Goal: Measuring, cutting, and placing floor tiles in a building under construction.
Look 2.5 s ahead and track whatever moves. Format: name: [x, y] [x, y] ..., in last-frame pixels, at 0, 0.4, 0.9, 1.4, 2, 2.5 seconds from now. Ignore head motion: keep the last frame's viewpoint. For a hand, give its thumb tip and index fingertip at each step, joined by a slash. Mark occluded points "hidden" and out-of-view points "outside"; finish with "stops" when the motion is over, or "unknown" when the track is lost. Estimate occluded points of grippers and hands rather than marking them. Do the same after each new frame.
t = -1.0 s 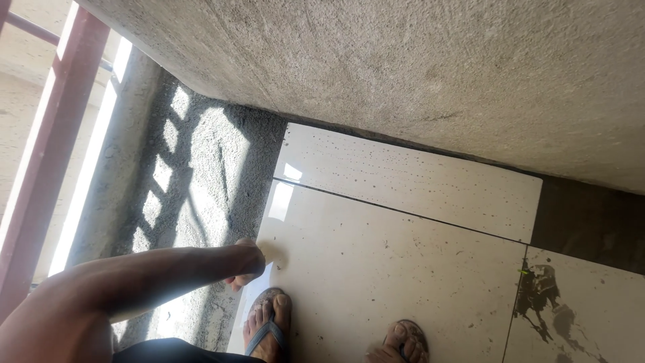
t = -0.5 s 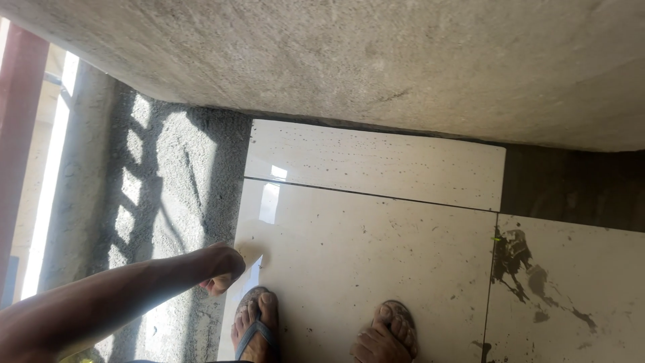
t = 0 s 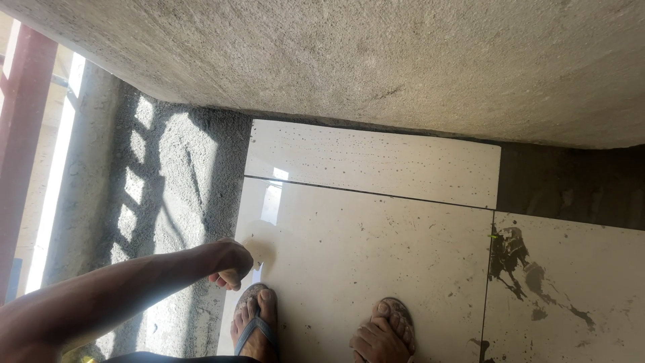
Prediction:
left hand: [232, 289]/[225, 284] [231, 278]/[229, 272] [235, 270]/[226, 264] [262, 239]/[251, 231] [184, 359]/[209, 354] unknown
right hand: [355, 348]/[357, 344] [354, 338]/[356, 335] [354, 330]/[356, 327] [360, 334]/[365, 330] outside unknown

